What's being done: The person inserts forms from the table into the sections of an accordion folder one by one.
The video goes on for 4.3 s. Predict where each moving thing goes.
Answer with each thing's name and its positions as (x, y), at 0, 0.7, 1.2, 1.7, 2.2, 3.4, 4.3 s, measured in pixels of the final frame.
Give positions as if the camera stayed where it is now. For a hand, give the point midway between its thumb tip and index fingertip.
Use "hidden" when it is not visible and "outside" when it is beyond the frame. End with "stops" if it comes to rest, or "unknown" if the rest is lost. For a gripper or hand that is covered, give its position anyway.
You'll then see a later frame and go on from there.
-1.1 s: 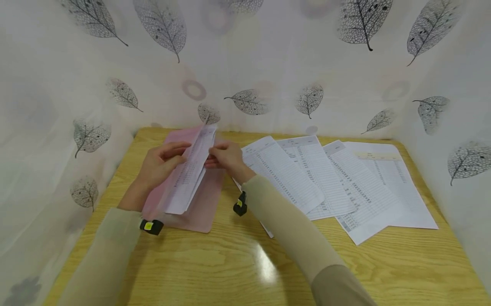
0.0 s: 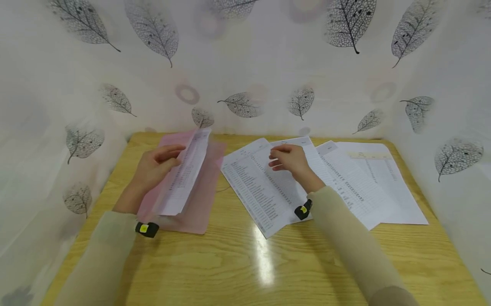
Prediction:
white printed form: (268, 186) (268, 186) (268, 186) (268, 186) (265, 183) (263, 171) (253, 165)
right hand: (271, 150) (303, 161) (309, 168) (306, 174) (302, 178) (294, 180) (287, 177)

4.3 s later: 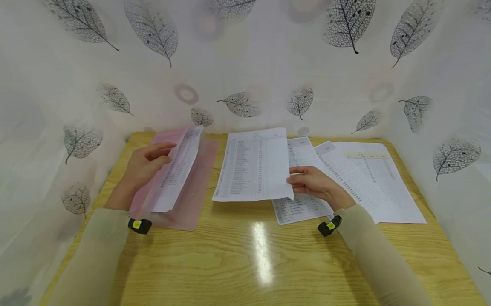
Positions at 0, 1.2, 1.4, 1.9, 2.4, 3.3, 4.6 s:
white printed form: (255, 165) (229, 163) (225, 166) (217, 170) (215, 175) (203, 178) (196, 176)
right hand: (286, 177) (261, 173) (258, 173) (249, 178) (246, 183) (218, 188) (195, 188)

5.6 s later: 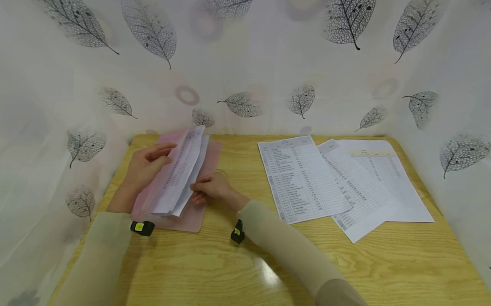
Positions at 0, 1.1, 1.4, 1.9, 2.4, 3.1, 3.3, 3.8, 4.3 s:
right hand: (190, 189) (248, 172) (279, 167) (320, 165) (336, 171) (343, 188) (343, 189) (339, 188) (331, 182)

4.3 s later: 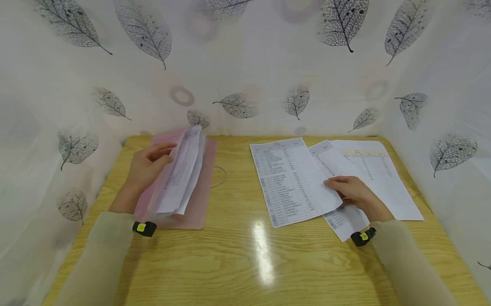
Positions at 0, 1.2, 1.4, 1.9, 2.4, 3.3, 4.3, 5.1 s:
white printed form: (293, 181) (283, 177) (277, 174) (259, 173) (243, 171) (228, 171) (215, 175) (207, 179)
right hand: (326, 182) (312, 183) (306, 182) (289, 180) (273, 178) (258, 177) (238, 178) (217, 184)

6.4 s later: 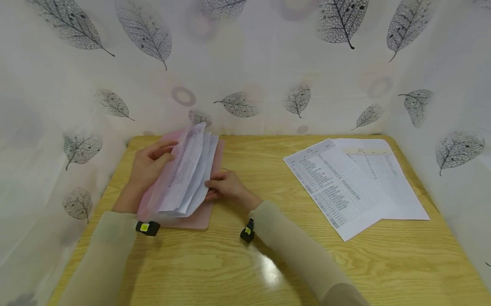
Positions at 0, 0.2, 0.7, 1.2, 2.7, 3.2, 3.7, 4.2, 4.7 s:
right hand: (204, 184) (202, 185) (201, 185) (202, 184) (240, 177) (288, 172) (333, 169) (367, 174) (383, 179)

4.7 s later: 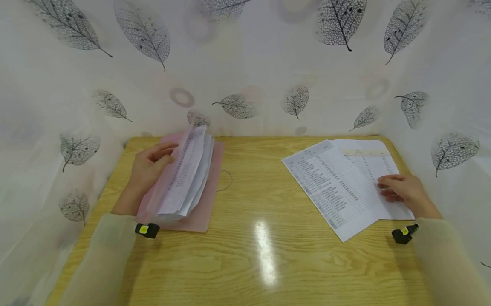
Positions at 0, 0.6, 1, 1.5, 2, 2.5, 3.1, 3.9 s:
white printed form: (336, 187) (333, 187) (332, 188) (330, 188) (327, 188) (323, 186) (307, 182) (283, 177)
right hand: (380, 180) (370, 187) (368, 189) (371, 191) (357, 185) (348, 190) (335, 186) (309, 185)

